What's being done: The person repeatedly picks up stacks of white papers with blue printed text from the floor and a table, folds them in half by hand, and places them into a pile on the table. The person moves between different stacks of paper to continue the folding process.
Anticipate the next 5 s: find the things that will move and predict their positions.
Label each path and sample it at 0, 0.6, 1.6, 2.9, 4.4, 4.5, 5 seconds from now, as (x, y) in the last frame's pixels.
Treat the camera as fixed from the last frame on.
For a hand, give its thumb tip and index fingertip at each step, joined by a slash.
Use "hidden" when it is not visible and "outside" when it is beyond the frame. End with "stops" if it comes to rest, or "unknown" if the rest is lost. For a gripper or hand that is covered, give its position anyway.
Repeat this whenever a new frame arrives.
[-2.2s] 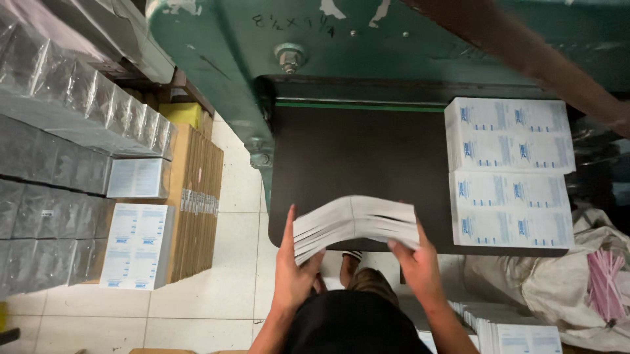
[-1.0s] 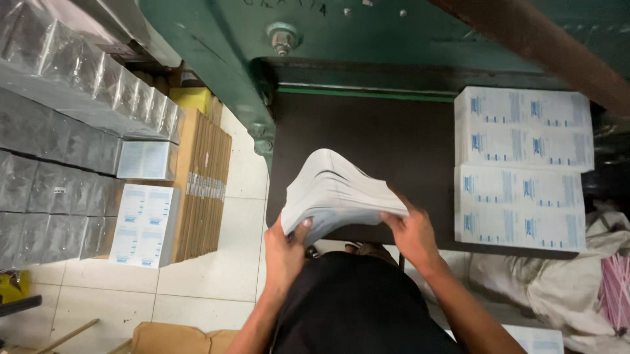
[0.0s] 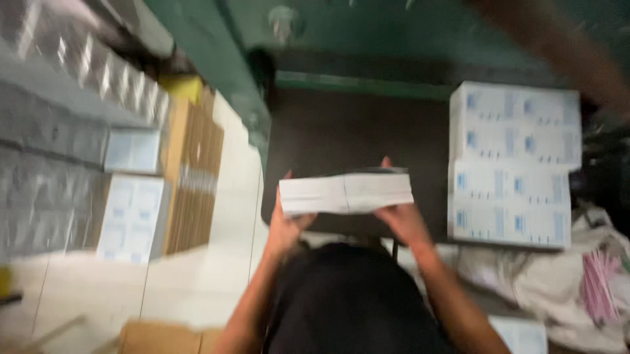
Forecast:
stack of blue-printed white sheets: (345, 193) (347, 182) (346, 186) (342, 185) (363, 202) (360, 211) (372, 183)
left hand: (318, 218)/(291, 178) (316, 217)/(304, 199) (313, 225)/(300, 195) (317, 224)/(293, 191) (320, 209)/(310, 199) (321, 210)/(314, 207) (319, 203)/(301, 178)
right hand: (370, 212)/(388, 172) (375, 219)/(383, 199) (367, 212)/(376, 197) (363, 207)/(373, 187) (420, 212)/(426, 202) (402, 215)/(405, 210) (415, 210)/(421, 199)

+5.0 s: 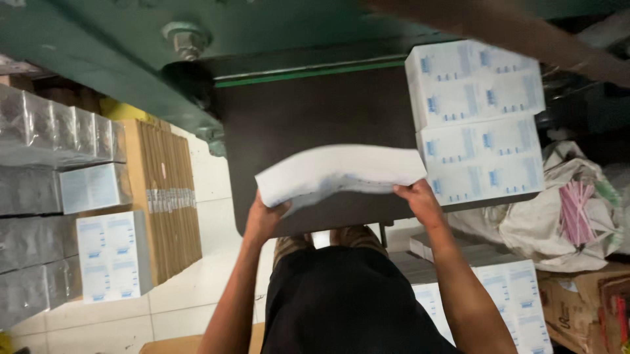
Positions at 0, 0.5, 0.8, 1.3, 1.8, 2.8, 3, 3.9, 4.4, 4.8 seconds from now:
stack of blue-printed white sheets: (340, 174) (346, 183) (368, 190) (557, 156) (563, 140) (576, 135) (575, 135) (544, 146) (586, 127) (586, 127)
thin stack of blue-printed sheets: hidden hidden hidden hidden hidden hidden hidden hidden (443, 184) (315, 148)
left hand: (290, 208)/(267, 186) (281, 214)/(262, 178) (291, 224)/(286, 204) (445, 190)/(436, 187) (439, 170)/(422, 172) (449, 167)/(431, 164) (500, 158)/(484, 126) (498, 158)/(474, 127) (402, 189)/(399, 192) (293, 185)/(278, 184)
right hand: (389, 191)/(393, 177) (390, 184)/(398, 184) (410, 209)/(409, 194) (566, 178)/(556, 169) (542, 155)/(541, 155) (468, 155)/(483, 124) (464, 158)/(477, 124) (478, 135)/(474, 113) (522, 152)/(540, 126) (465, 145)/(483, 116)

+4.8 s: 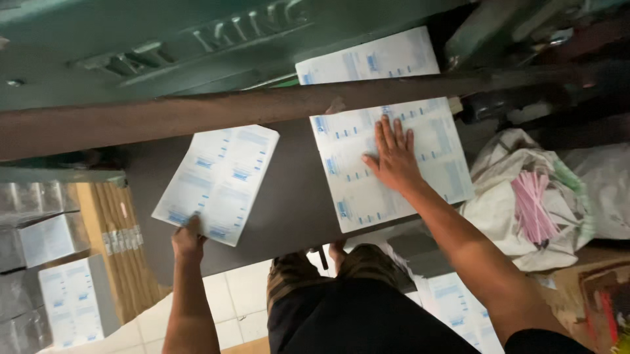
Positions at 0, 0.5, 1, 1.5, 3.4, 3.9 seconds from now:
stack of blue-printed white sheets: (396, 175) (391, 184) (340, 233) (334, 243) (187, 310) outside
left hand: (200, 223)/(189, 223) (341, 228)/(332, 213) (285, 260)/(284, 244) (305, 261)/(305, 237) outside/(156, 344) outside
right hand: (364, 163)/(379, 129) (463, 167)/(469, 164) (403, 247)/(412, 236) (388, 237)/(401, 221) (250, 233)/(254, 219) outside/(5, 300)

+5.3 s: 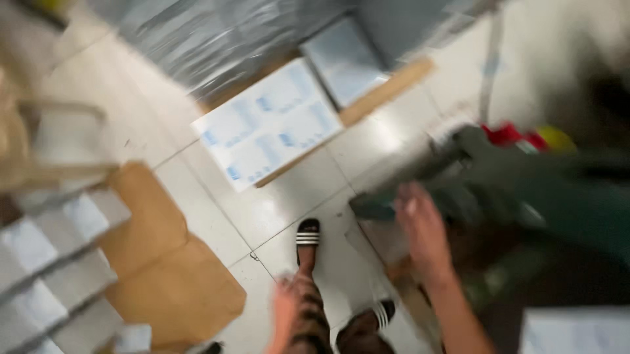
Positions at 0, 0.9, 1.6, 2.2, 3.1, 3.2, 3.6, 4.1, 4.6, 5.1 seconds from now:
thin stack of blue-printed sheets: (576, 332) (598, 348) outside outside outside outside outside stops
left hand: (286, 291)/(291, 251) outside outside/(452, 338) outside outside outside outside outside outside outside
right hand: (410, 208)/(407, 191) outside outside outside outside outside outside outside outside outside

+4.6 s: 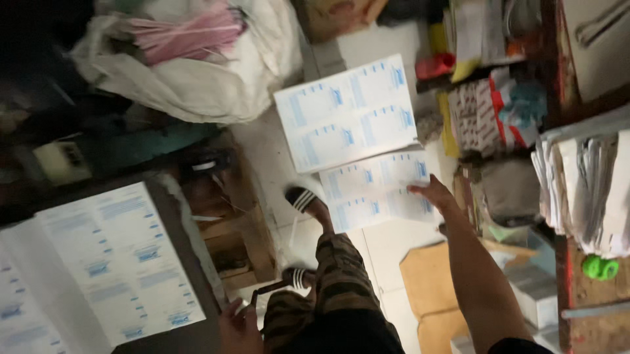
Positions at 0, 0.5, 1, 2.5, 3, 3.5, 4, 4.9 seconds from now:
thick stack of blue-printed sheets: (379, 189) (351, 227) outside outside outside outside outside outside
left hand: (251, 311)/(240, 308) outside/(258, 342) outside outside outside outside outside outside
right hand: (407, 191)/(433, 178) (370, 251)/(395, 231) outside outside outside outside outside outside

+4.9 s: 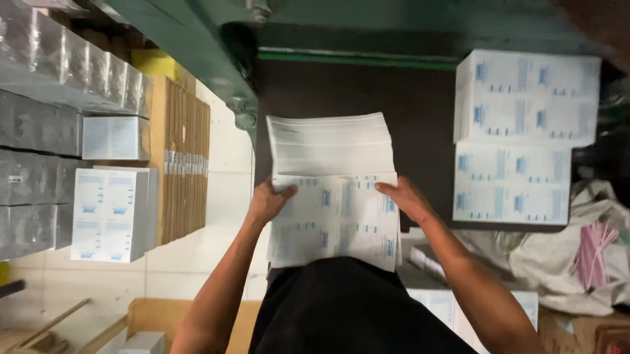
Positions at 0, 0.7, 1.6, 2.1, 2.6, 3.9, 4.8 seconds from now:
thick stack of blue-printed sheets: (333, 192) (343, 190) (342, 166) (337, 162) (339, 171) (320, 175) (327, 223)
left hand: (297, 196)/(283, 187) (290, 225)/(258, 185) (293, 199)/(265, 167) (286, 198)/(263, 168) (287, 208)/(267, 173) (294, 210)/(309, 165) (316, 221)/(293, 183)
right hand: (369, 189)/(383, 196) (394, 215)/(412, 183) (392, 194)/(406, 162) (394, 193)/(409, 166) (394, 199)/(415, 171) (342, 185)/(347, 184) (342, 206)/(345, 210)

